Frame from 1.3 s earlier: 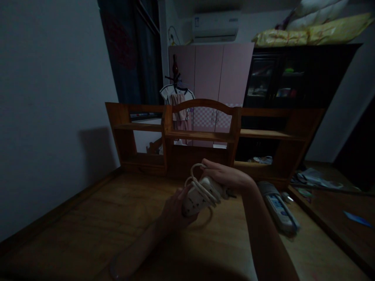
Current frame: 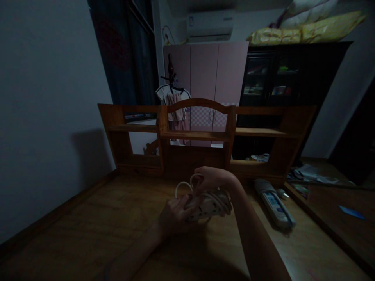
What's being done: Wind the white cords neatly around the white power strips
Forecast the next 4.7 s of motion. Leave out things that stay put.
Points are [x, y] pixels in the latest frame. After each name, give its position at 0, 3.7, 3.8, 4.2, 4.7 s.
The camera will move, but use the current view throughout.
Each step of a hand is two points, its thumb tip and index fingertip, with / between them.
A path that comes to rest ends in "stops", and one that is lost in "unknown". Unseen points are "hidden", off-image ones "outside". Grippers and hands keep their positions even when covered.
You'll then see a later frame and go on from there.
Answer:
white power strip with cord: [205, 207] [169, 185] [169, 185] [166, 184] [158, 182]
left hand: [196, 219]/[203, 198] [173, 183]/[169, 183] [173, 183]/[169, 183] [170, 182]/[165, 182] [162, 181]/[157, 182]
right hand: [196, 196]/[195, 186] [249, 139]/[244, 134] unknown

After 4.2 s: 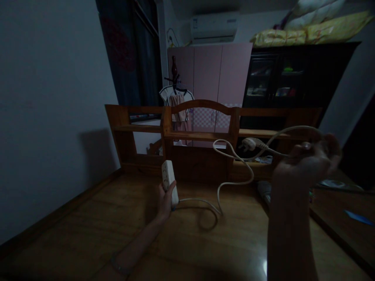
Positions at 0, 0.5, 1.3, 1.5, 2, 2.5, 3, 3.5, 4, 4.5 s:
white power strip with cord: [170, 183] [162, 181] [173, 181] [180, 182] [192, 188] [192, 188] [197, 193] [205, 204] [190, 199] [188, 211]
left hand: [173, 182]/[168, 182] [165, 181]/[161, 181] [178, 183]/[170, 177] [185, 188]/[177, 178] [194, 199]/[188, 184] [194, 199]/[189, 182] [195, 208]/[195, 185] [199, 221]/[200, 193] [191, 199]/[195, 194] [185, 201]/[204, 209]
right hand: [316, 144]/[329, 138] [276, 132]/[275, 125] [245, 172]/[242, 168] [248, 175]/[243, 172] [246, 176]/[244, 176] [217, 199]/[222, 196] [214, 167]/[214, 175] [214, 159]/[215, 166] [209, 153]/[210, 155] [209, 155]/[204, 157]

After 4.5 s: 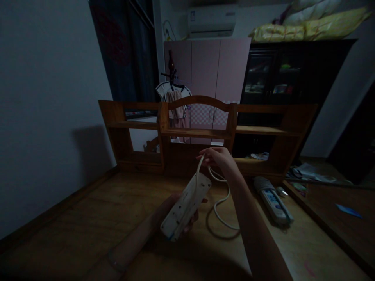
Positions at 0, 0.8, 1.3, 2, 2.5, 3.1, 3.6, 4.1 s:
white power strip with cord: [186, 207] [185, 207] [181, 200] [178, 191] [173, 187] [194, 196] stops
left hand: [182, 197]/[201, 205] [187, 211]/[198, 210] [184, 194]/[192, 203] unknown
right hand: [206, 152]/[202, 153] [197, 167]/[200, 170] [198, 175]/[193, 176] [196, 174]/[196, 175] [190, 176]/[192, 177] [193, 185]/[197, 180] [196, 180]/[200, 174] [195, 184]/[197, 181]

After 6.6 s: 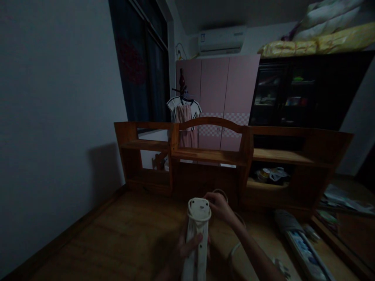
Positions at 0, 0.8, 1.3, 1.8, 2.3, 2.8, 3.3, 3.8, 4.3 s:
white power strip with cord: [197, 238] [175, 221] [186, 229] [216, 249] [207, 241] [191, 223] [172, 216] [180, 219] [190, 215]
left hand: [202, 231]/[208, 229] [179, 207]/[171, 199] [193, 221]/[186, 202] [212, 260]/[216, 249] [203, 251]/[196, 223] [198, 226]/[185, 206] [181, 209]/[175, 202] [187, 211]/[174, 196] [196, 222]/[184, 197]
right hand: [204, 200]/[202, 204] [199, 210]/[201, 214] [196, 227]/[196, 234] [209, 237]/[212, 228] [209, 219]/[206, 220] [202, 205]/[195, 206] [201, 210]/[203, 213] [198, 229]/[197, 233] [203, 228]/[203, 237]

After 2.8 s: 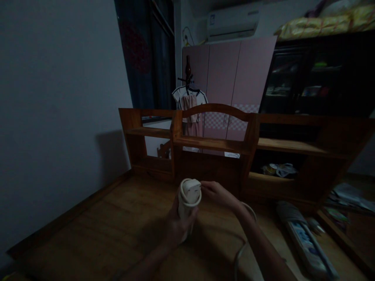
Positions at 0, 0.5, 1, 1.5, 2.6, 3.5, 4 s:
white power strip with cord: [188, 205] [171, 197] [179, 201] [188, 197] [200, 213] [201, 220] [182, 205]
left hand: [195, 207]/[184, 189] [180, 191]/[175, 186] [186, 194]/[174, 180] [193, 203]/[183, 180] [198, 223]/[204, 202] [200, 234]/[192, 205] [186, 199]/[183, 192]
right hand: [200, 188]/[194, 189] [199, 194]/[202, 197] [195, 210]/[194, 214] [199, 209]/[199, 217] [207, 216]/[210, 209] [195, 196]/[201, 207] [196, 193]/[198, 203]

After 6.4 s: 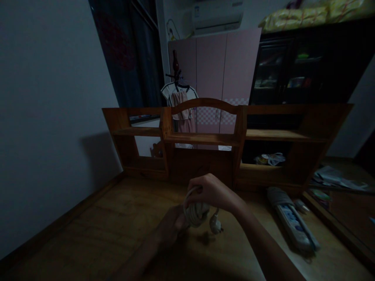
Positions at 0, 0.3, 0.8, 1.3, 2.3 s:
white power strip with cord: [194, 214] [196, 216] [200, 219] [193, 211] [185, 199]
right hand: [189, 201]/[191, 196] [190, 202]/[192, 196] [195, 199]/[195, 197] [196, 190]/[196, 195] [194, 189]/[199, 197]

